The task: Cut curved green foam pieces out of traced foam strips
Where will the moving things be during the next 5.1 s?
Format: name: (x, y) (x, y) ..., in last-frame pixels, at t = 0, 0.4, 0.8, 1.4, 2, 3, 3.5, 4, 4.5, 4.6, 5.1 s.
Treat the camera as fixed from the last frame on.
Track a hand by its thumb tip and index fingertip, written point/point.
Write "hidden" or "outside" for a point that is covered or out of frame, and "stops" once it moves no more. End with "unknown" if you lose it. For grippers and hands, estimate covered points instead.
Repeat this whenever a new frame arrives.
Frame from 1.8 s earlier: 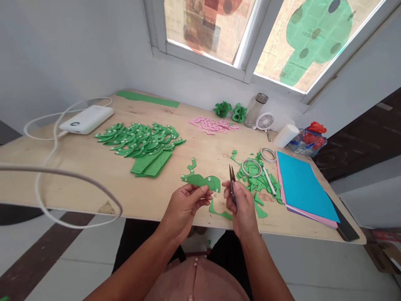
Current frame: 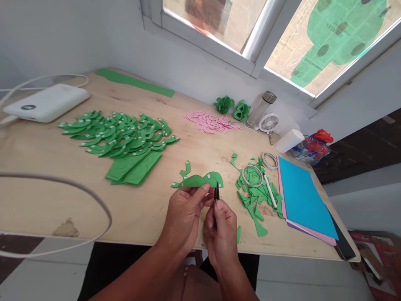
curved green foam piece: (200, 181) (200, 182) (201, 182) (200, 182) (200, 182) (201, 182) (202, 183) stops
left hand: (214, 186)/(208, 185) (215, 187)/(209, 186) (214, 188)/(209, 187) (214, 187)/(207, 189) (216, 187)/(211, 191) (213, 188)/(211, 194) (215, 190)/(213, 194) (219, 191)/(216, 198) (220, 193)/(218, 198) (219, 194)/(217, 198) (215, 194)/(214, 197)
right hand: (218, 201)/(208, 215) (218, 202)/(209, 216) (219, 202)/(207, 212) (218, 204)/(204, 213) (218, 204)/(206, 216) (217, 205)/(204, 213) (218, 207)/(204, 216) (221, 207)/(206, 217) (222, 210)/(207, 220) (221, 210)/(207, 220) (217, 213)/(204, 225)

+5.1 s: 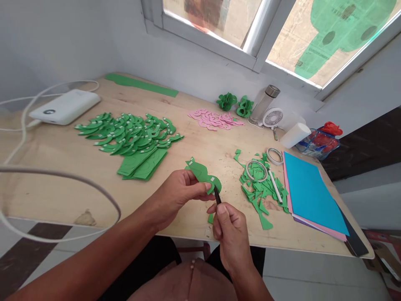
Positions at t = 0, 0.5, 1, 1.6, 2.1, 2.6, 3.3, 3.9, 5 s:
left hand: (217, 186)/(216, 188) (215, 188)/(214, 190) (213, 191)/(214, 195) (212, 191)/(212, 194) (211, 193)/(215, 196) (214, 186)/(208, 192) (213, 188)/(203, 194) (213, 187)/(202, 191) (211, 192)/(202, 194)

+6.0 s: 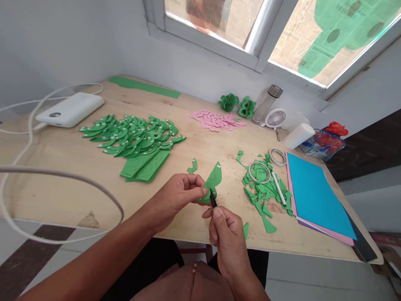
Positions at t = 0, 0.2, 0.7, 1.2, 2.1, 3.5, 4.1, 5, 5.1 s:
small thread snips: (214, 203) (213, 203) (214, 203) (215, 202) (216, 204) (231, 195) (234, 201) (228, 201) (228, 198)
curved green foam piece: (212, 182) (212, 183) (213, 184) (216, 185) (218, 190) (219, 194) (219, 202) (212, 205) (211, 204)
left hand: (213, 191)/(204, 196) (212, 192)/(204, 195) (213, 193)/(205, 196) (213, 195)/(209, 199) (213, 199)/(209, 202) (220, 209)/(215, 209) (216, 195)/(216, 194) (214, 196)/(208, 203) (212, 196)/(207, 203)
right hand: (215, 207)/(203, 220) (215, 207)/(204, 220) (215, 207)/(203, 221) (218, 207)/(205, 220) (218, 209)/(205, 224) (221, 195)/(219, 205) (222, 206)/(227, 214) (219, 209)/(223, 217) (219, 208)/(223, 216)

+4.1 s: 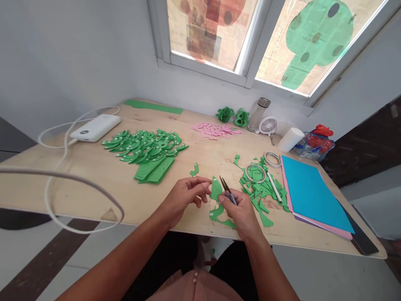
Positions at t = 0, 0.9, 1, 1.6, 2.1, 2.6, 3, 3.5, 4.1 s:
small thread snips: (228, 191) (223, 191) (223, 189) (238, 168) (212, 195) stops
curved green foam piece: (216, 192) (209, 194) (208, 193) (209, 179) (210, 172) (211, 175) stops
left hand: (212, 185)/(213, 186) (210, 184)/(205, 191) (208, 184)/(205, 192) (207, 182)/(200, 183) (208, 179)/(202, 179) (211, 180)/(204, 181) stops
right hand: (218, 195)/(223, 203) (215, 198)/(220, 205) (215, 197)/(219, 204) (231, 177)/(226, 180) (214, 195)/(208, 211) (215, 195)/(211, 216) (215, 195)/(211, 216) (215, 195)/(208, 213) (215, 194)/(208, 212)

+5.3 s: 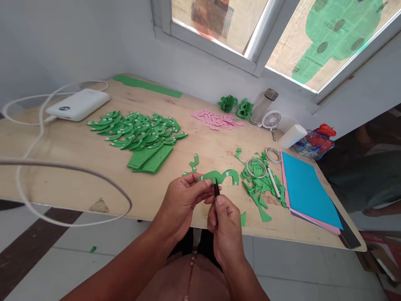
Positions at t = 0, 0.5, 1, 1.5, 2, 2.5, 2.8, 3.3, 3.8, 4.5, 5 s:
small thread snips: (217, 193) (217, 194) (240, 200) (232, 187) (239, 184) (238, 185) (235, 184) (232, 184) (231, 182) (222, 195) (222, 195)
curved green foam piece: (217, 176) (219, 178) (211, 182) (212, 197) (213, 191) (214, 185) (211, 181) (208, 179) (213, 179) (215, 174) (216, 173)
left hand: (216, 181)/(209, 182) (216, 181)/(208, 182) (211, 181)/(203, 178) (217, 192)/(217, 189) (213, 196)/(209, 198) (210, 182)/(208, 174) (215, 190)/(210, 188) (215, 187)/(210, 189) (217, 188)/(213, 191) (220, 183)/(212, 186) (221, 183)/(214, 185)
right hand: (220, 195)/(208, 209) (219, 195)/(208, 207) (238, 205)/(224, 206) (219, 188)/(220, 193) (226, 187)/(226, 189) (227, 186)/(228, 191) (225, 184)/(226, 191) (224, 188)/(219, 191) (222, 186)/(219, 190) (225, 197)/(215, 205) (224, 196)/(215, 205)

